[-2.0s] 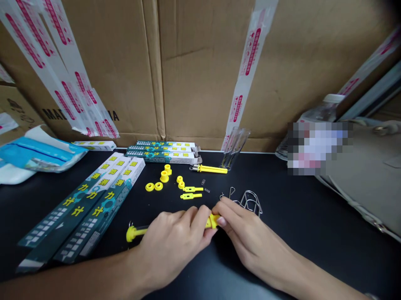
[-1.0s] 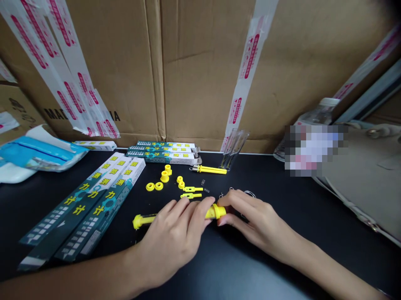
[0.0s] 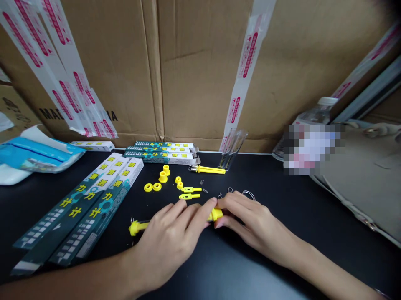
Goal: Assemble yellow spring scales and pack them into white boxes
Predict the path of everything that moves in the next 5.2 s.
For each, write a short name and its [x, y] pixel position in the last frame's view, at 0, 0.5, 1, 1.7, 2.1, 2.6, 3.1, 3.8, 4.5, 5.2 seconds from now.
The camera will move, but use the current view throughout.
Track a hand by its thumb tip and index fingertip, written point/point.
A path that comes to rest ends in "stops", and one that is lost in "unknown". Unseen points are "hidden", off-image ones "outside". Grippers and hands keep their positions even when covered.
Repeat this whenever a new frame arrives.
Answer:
bent metal wire handle: [249, 201] [249, 201] [249, 201] [249, 201] [249, 201] [249, 201] [250, 211] [257, 209] [218, 216] [220, 212]
left hand: [204, 221]/[214, 202] [211, 222]/[208, 207] [207, 223]/[206, 216] [211, 222]/[208, 215] [211, 223]/[207, 210] [199, 220]/[205, 212] [197, 217]/[204, 212] [199, 214]/[204, 208] [195, 210]/[199, 210] [187, 210]/[201, 211]
right hand: [216, 219]/[218, 221] [219, 218]/[217, 221] [219, 221]/[217, 229] [216, 219]/[215, 225] [213, 224]/[209, 219] [241, 188]/[236, 186] [243, 195]/[238, 193] [252, 194]/[259, 199] [218, 206]/[210, 206] [220, 202]/[214, 205]

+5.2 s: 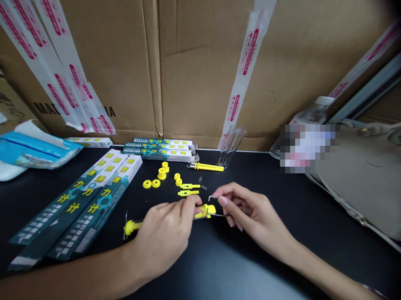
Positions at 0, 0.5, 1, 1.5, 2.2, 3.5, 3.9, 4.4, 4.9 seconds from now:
bent metal wire handle: [219, 207] [216, 212] [218, 215] [220, 215] [223, 215] [219, 222] [219, 221] [221, 222] [222, 223]
left hand: [186, 206]/[200, 206] [208, 216]/[200, 212] [210, 219]/[197, 217] [198, 215]/[198, 221] [207, 232]/[204, 223] [190, 210]/[199, 216] [207, 220]/[201, 218] [204, 218]/[202, 220] [208, 220]/[210, 213]
right hand: [219, 198]/[213, 201] [217, 207]/[209, 204] [221, 212]/[207, 204] [222, 225]/[210, 217] [226, 210]/[216, 211] [218, 214]/[212, 216] [220, 213]/[211, 212] [228, 215]/[212, 216] [224, 217]/[214, 221]

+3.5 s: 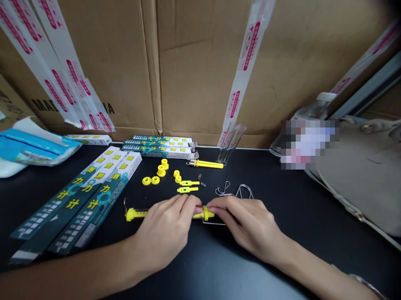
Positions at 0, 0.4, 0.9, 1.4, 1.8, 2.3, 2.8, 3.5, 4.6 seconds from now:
bent metal wire handle: [216, 217] [216, 217] [218, 217] [219, 218] [217, 212] [221, 206] [218, 205] [218, 208] [224, 207]
left hand: [189, 206]/[198, 212] [205, 216]/[199, 214] [202, 213]/[200, 216] [206, 216]/[209, 209] [202, 220]/[200, 223] [208, 217]/[203, 209] [208, 215]/[201, 210] [210, 219]/[207, 204] [209, 219]/[208, 205]
right hand: [216, 210]/[210, 212] [219, 209]/[210, 208] [226, 211]/[210, 212] [222, 213]/[213, 217] [220, 206]/[207, 203] [220, 194]/[214, 204] [214, 198]/[207, 206] [216, 198]/[207, 206] [220, 189]/[220, 206]

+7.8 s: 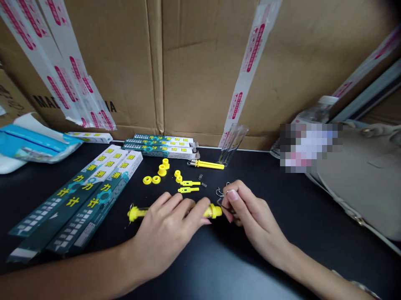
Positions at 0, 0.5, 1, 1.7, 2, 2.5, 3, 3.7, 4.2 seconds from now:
bent metal wire handle: [227, 204] [219, 217] [219, 219] [225, 215] [228, 217] [219, 220] stops
left hand: [208, 215]/[207, 202] [208, 217]/[198, 211] [213, 220]/[204, 194] [213, 220]/[199, 221] [212, 219]/[200, 217] [210, 217]/[198, 215] [211, 220]/[200, 218] [206, 215]/[206, 214] [211, 218]/[198, 219]
right hand: [228, 194]/[225, 210] [214, 209]/[202, 208] [216, 212]/[203, 209] [223, 205]/[217, 208] [229, 204]/[212, 199] [215, 209]/[204, 194] [218, 212]/[206, 199] [217, 214]/[204, 208] [218, 211]/[214, 215]

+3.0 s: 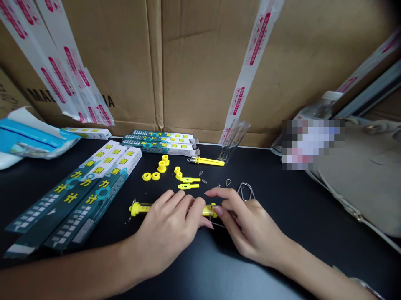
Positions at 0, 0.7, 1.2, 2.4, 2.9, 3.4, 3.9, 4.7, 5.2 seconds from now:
yellow spring scale with clear tube: [175, 209] [174, 208] [174, 211] [176, 215] [172, 223] [175, 219] [175, 222] [172, 223] [169, 223]
left hand: [211, 216]/[200, 214] [206, 211]/[206, 211] [211, 214]/[198, 215] [208, 215]/[207, 215] [210, 229]/[209, 227] [206, 219]/[211, 221] [206, 218]/[207, 215] [206, 222]/[207, 222] [209, 226]/[207, 231]
right hand: [219, 208]/[206, 195] [217, 211]/[204, 205] [218, 208]/[214, 211] [228, 209]/[212, 214] [227, 208]/[215, 215] [229, 206]/[218, 213] [226, 206]/[213, 212] [227, 210]/[213, 214] [227, 213]/[212, 210]

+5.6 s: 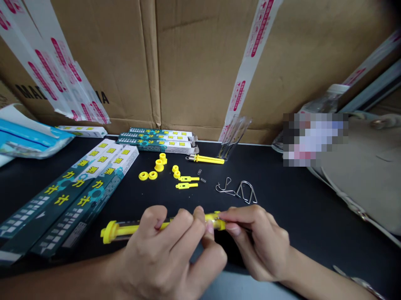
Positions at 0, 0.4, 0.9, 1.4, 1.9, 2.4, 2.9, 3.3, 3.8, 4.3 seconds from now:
yellow spring scale with clear tube: [165, 227] [167, 222] [164, 214] [173, 204] [178, 198] [176, 201] [179, 202] [189, 194] [194, 197] [190, 198]
bent metal wire handle: [224, 224] [223, 220] [222, 210] [219, 213] [222, 211] [220, 201] [223, 205] [233, 197] [235, 189] [227, 194]
left hand: [209, 233]/[203, 242] [201, 216]/[207, 207] [197, 205]/[205, 192] [197, 203]/[203, 193] [190, 204]/[205, 190] [193, 202]/[204, 188] [198, 206]/[207, 193] [190, 201]/[189, 181] [189, 208]/[192, 194] [188, 207]/[194, 195]
right hand: [231, 225]/[215, 222] [223, 210]/[213, 214] [208, 233]/[205, 199] [207, 230]/[204, 200] [209, 219]/[205, 194] [209, 215]/[207, 186] [212, 217]/[209, 196] [222, 204]/[216, 191] [230, 190]/[222, 195] [215, 194]/[208, 179]

